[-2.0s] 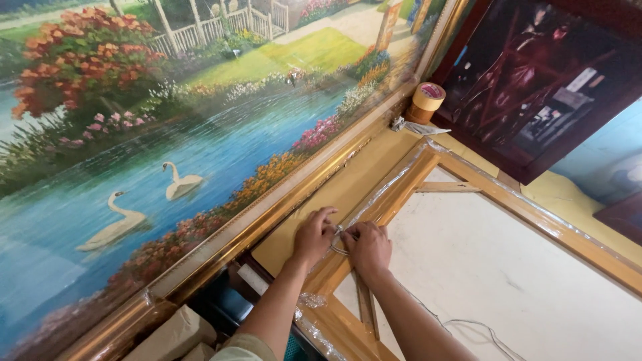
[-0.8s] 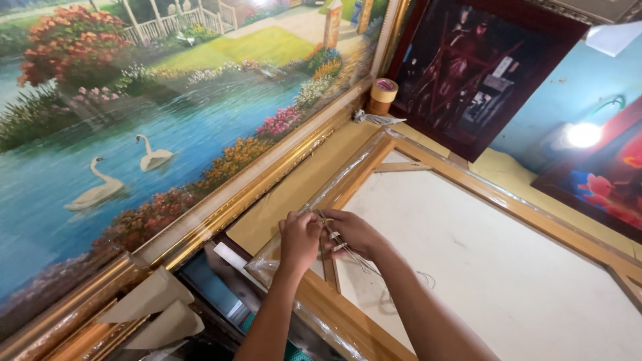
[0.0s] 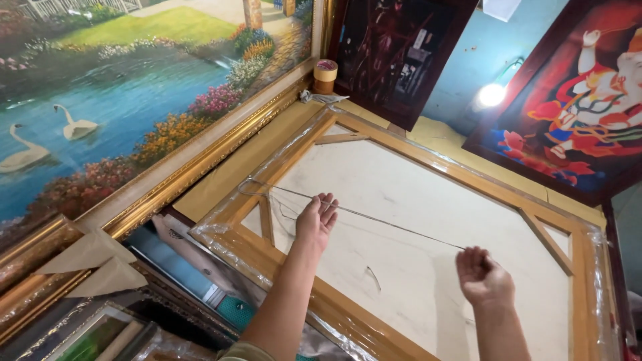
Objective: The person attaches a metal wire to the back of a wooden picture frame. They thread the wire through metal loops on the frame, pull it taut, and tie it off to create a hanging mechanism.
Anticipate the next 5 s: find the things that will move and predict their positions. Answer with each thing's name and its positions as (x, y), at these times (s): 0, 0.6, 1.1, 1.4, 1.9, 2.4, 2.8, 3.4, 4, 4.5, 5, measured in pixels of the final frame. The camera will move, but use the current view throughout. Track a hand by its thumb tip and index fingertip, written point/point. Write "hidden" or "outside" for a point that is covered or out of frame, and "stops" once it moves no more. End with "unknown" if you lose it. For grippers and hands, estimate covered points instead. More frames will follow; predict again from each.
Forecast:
thin metal hanging wire: (361, 215) (370, 219) (381, 238) (398, 241) (352, 211) (359, 217) (362, 222) (367, 221) (448, 262) (449, 290) (451, 320)
left hand: (315, 199)/(324, 195) (403, 227)/(409, 223) (331, 198)/(339, 192) (321, 188)/(328, 182) (293, 195)/(303, 190) (254, 181)/(257, 183) (255, 182)/(242, 180) (325, 244)/(313, 226) (455, 272)/(457, 250) (533, 329)/(537, 334) outside
right hand: (485, 260)/(486, 252) (420, 245)/(411, 247) (472, 243)/(484, 225) (334, 192)/(332, 195) (379, 210)/(379, 233) (379, 217)/(382, 241) (381, 222)/(384, 246) (395, 226)/(395, 247) (537, 290)/(534, 308) outside outside

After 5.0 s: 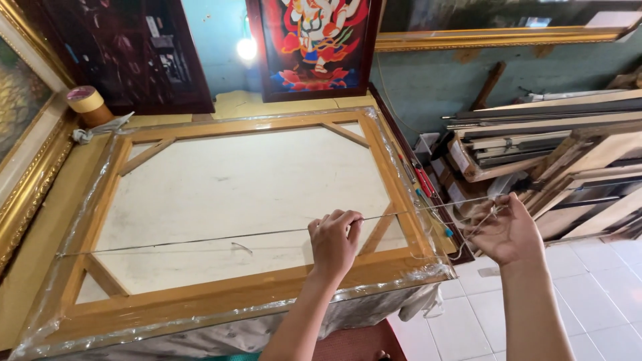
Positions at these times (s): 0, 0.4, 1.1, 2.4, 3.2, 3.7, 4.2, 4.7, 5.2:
thin metal hanging wire: (296, 230) (333, 218) (337, 222) (282, 244) (289, 238) (288, 242) (277, 249) stops
left hand: (358, 219)/(363, 221) (412, 203)/(415, 206) (451, 209)/(453, 211) (421, 198)/(416, 206) (420, 194)/(416, 191) (424, 197)/(421, 193) (406, 205)/(411, 209) stops
right hand: (507, 194)/(502, 206) (546, 198)/(546, 205) (541, 162)/(539, 168) (429, 204)/(429, 204) (425, 200)/(423, 198) (422, 208)/(415, 207) (419, 210)/(419, 214) (424, 213)/(425, 216) (418, 215)/(421, 217)

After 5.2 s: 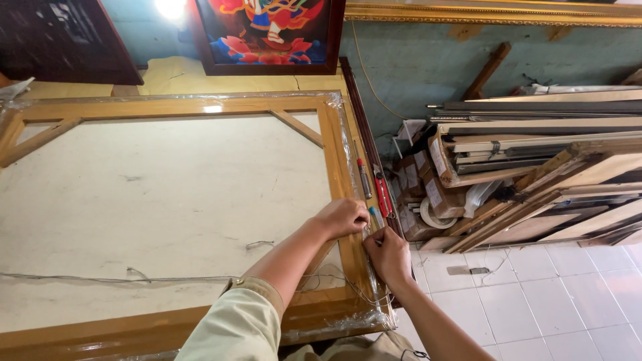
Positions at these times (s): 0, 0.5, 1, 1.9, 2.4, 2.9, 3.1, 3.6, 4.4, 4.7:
thin metal hanging wire: (186, 279) (187, 278) (186, 279) (169, 256) (170, 249) (176, 246) stops
left hand: (363, 225)/(361, 226) (366, 227)/(362, 226) (361, 227)/(361, 228) (357, 166)/(363, 201) (357, 235)/(366, 227) (365, 228)/(366, 228) (365, 228)/(366, 227) (363, 230)/(367, 225) (362, 228)/(364, 229) (362, 226)/(373, 223)
right hand: (367, 242)/(371, 244) (369, 236)/(372, 239) (366, 234)/(370, 237) (425, 149)/(416, 152) (380, 225)/(382, 225) (367, 253)/(370, 250) (365, 247)/(372, 247) (371, 242)/(371, 240) (372, 235)/(372, 234) (369, 231)/(370, 223)

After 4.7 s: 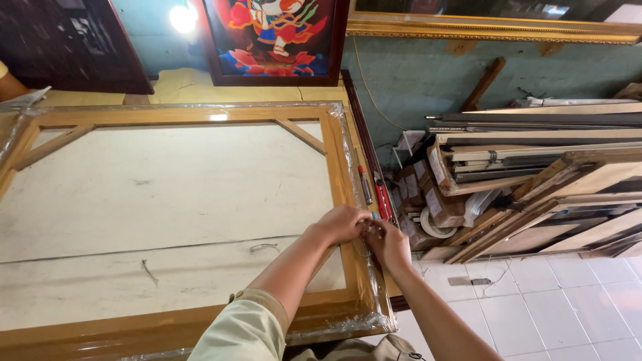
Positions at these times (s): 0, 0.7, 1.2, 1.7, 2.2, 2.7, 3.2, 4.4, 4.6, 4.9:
thin metal hanging wire: (181, 246) (176, 244) (174, 249) (161, 257) (147, 283) (179, 336) (171, 331) (122, 286) (126, 274) (111, 298)
left hand: (362, 228)/(373, 226) (372, 220)/(373, 189) (384, 182)/(372, 168) (322, 242)/(315, 248) (238, 286)/(231, 285) outside/(193, 324) (195, 317)/(198, 311) (195, 275)/(194, 275) (195, 257)/(198, 258) (273, 282)/(275, 285)
right hand: (368, 234)/(370, 226) (381, 206)/(378, 203) (380, 202)/(373, 201) (363, 214)/(359, 208) (321, 273)/(320, 266) (321, 287)/(320, 280) (326, 277)/(323, 270) (310, 266)/(310, 261) (301, 250)/(301, 246) (296, 284)/(296, 277)

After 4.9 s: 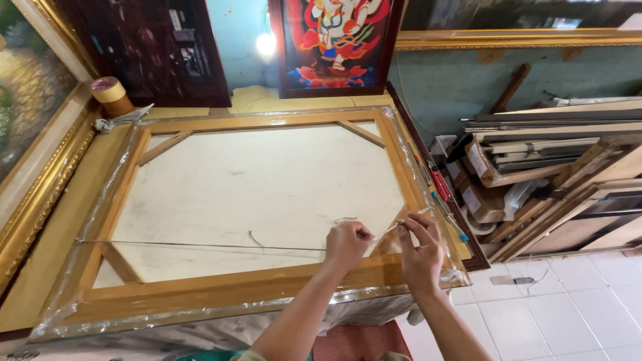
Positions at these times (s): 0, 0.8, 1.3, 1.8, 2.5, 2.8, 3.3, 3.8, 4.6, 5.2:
thin metal hanging wire: (251, 247) (268, 243) (267, 240) (270, 229) (283, 222) (280, 224) (285, 213) (277, 222) (280, 228) (286, 233)
left hand: (370, 238)/(372, 240) (401, 232)/(397, 236) (403, 228)/(397, 231) (408, 219)/(404, 224) (412, 195)/(402, 201) (394, 195)/(389, 200) (387, 195)/(384, 205) (377, 215)/(393, 200) (393, 200)/(396, 209) (395, 211)/(396, 217)
right hand: (399, 229)/(399, 223) (409, 234)/(405, 234) (405, 236)/(409, 230) (456, 223)/(458, 225) (464, 212)/(474, 216) (463, 214)/(475, 222) (437, 220)/(423, 222) (387, 222)/(378, 218) (409, 209)/(401, 211) (410, 217)/(404, 204)

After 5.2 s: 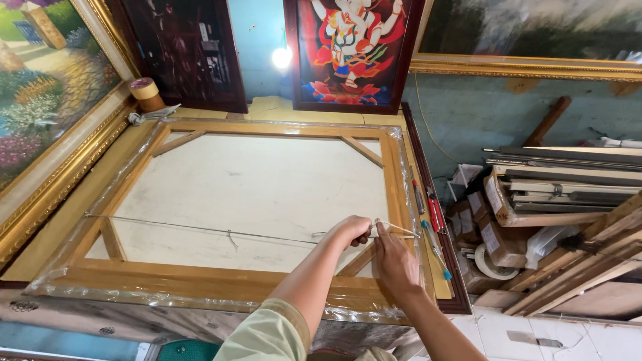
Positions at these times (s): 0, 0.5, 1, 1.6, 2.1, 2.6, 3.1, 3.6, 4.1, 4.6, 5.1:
thin metal hanging wire: (251, 235) (249, 226) (239, 221) (229, 223) (230, 221) (234, 223) (237, 213) (240, 225) (240, 225) (236, 226) (235, 221)
left hand: (369, 231)/(369, 238) (374, 224)/(370, 230) (374, 214)/(375, 213) (341, 219)/(344, 220) (369, 231)/(370, 218) (369, 217)/(366, 217) (344, 220)/(351, 212) (361, 233)/(361, 228) (373, 226)/(372, 225) (375, 223)/(374, 223) (378, 225)/(381, 225)
right hand: (377, 239)/(376, 225) (379, 229)/(376, 229) (374, 207)/(370, 215) (383, 209)/(382, 207) (367, 214)/(366, 210) (374, 216)/(373, 197) (366, 227)/(364, 220) (368, 228)/(362, 225) (377, 232)/(371, 215) (369, 228)/(382, 214) (394, 225)/(400, 218)

